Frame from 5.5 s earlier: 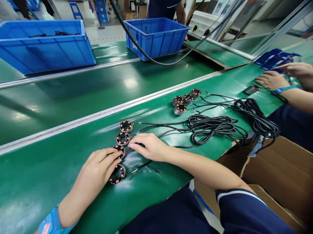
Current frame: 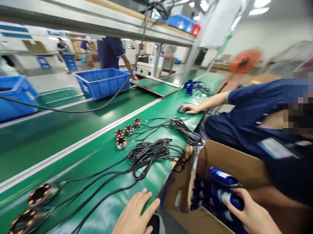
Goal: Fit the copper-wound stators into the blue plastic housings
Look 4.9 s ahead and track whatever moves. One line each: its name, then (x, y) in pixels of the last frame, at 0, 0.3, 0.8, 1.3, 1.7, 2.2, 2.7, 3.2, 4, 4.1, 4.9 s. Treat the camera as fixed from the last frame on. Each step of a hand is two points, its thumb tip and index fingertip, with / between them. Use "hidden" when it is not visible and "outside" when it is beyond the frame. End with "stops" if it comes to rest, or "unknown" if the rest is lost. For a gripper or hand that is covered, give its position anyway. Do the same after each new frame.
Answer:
copper-wound stator with cable: (42, 194) (42, 194) (42, 194) (42, 194) (42, 194) (39, 180) (45, 175) (41, 170) (56, 168) (59, 165) (61, 159)
blue plastic housing: (229, 198) (219, 207) (144, 222) outside outside outside (45, 183) (14, 192) (33, 182) (34, 179) outside
blue plastic housing: (223, 177) (228, 187) (146, 183) outside outside outside outside outside outside outside outside
right hand: (225, 199)/(230, 193) (230, 219)/(241, 204) outside/(155, 198) outside (30, 207)/(8, 195) (37, 195)/(45, 172) (51, 184)/(55, 162) (34, 188)/(50, 162) (58, 176)/(67, 157) (59, 172)/(69, 154) (37, 225)/(29, 205)

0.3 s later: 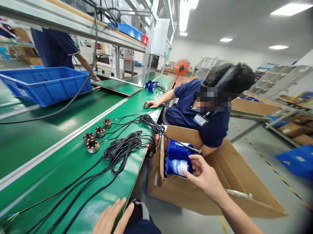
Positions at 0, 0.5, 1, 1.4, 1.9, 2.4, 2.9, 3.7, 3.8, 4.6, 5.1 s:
copper-wound stator with cable: outside outside outside outside outside outside outside outside (4, 196) (7, 187) (7, 187)
blue plastic housing: (178, 167) (127, 196) outside outside outside outside outside outside outside outside outside
blue plastic housing: (180, 151) (123, 163) hidden hidden hidden hidden hidden hidden hidden outside outside
right hand: (183, 169)/(188, 159) (131, 200)/(132, 172) unknown

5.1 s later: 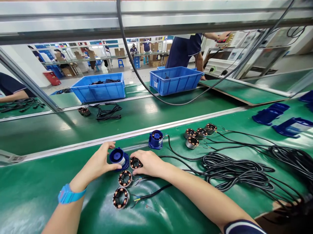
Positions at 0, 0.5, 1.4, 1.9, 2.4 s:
copper-wound stator with cable: (135, 162) (142, 146) (145, 155) (140, 156) (164, 135)
blue plastic housing: (118, 159) (132, 157) (145, 159) (139, 160) (164, 138)
left hand: (120, 165)/(117, 145) (137, 162)/(131, 149) (141, 160)/(141, 151) (120, 143)/(115, 135) (123, 148)/(118, 139)
right hand: (132, 176)/(129, 159) (134, 158)/(137, 140) (144, 174)/(139, 143) (135, 167)/(138, 153) (159, 140)/(165, 128)

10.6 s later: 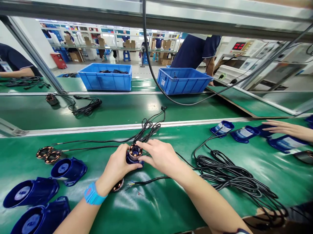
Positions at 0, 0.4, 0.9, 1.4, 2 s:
copper-wound stator with cable: (135, 151) (136, 151) (139, 158) (149, 156) (160, 139)
blue plastic housing: (134, 158) (135, 158) (138, 162) (147, 160) (158, 144)
blue plastic housing: (68, 171) (68, 171) (68, 171) (68, 171) (92, 180)
left hand: (140, 164)/(131, 153) (141, 165)/(133, 150) (140, 171)/(137, 151) (80, 168)/(75, 147) (82, 190)/(88, 166)
right hand: (140, 157)/(136, 144) (137, 164)/(136, 137) (135, 175)/(135, 149) (144, 162)/(146, 152) (110, 203)/(112, 175)

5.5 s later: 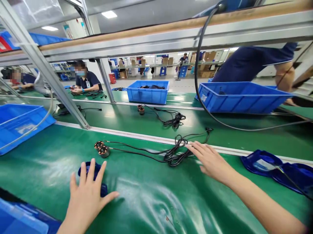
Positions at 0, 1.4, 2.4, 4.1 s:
pair of stators with black cables: (102, 149) (167, 165) hidden (159, 179)
pair of stators with black cables: (141, 110) (141, 110) (160, 108) (123, 147)
left hand: (116, 188)/(106, 163) (164, 178)/(162, 175) (162, 113)/(159, 110) unknown
right hand: (206, 164)/(188, 147) outside (197, 147)/(196, 139) (198, 136)/(187, 127)

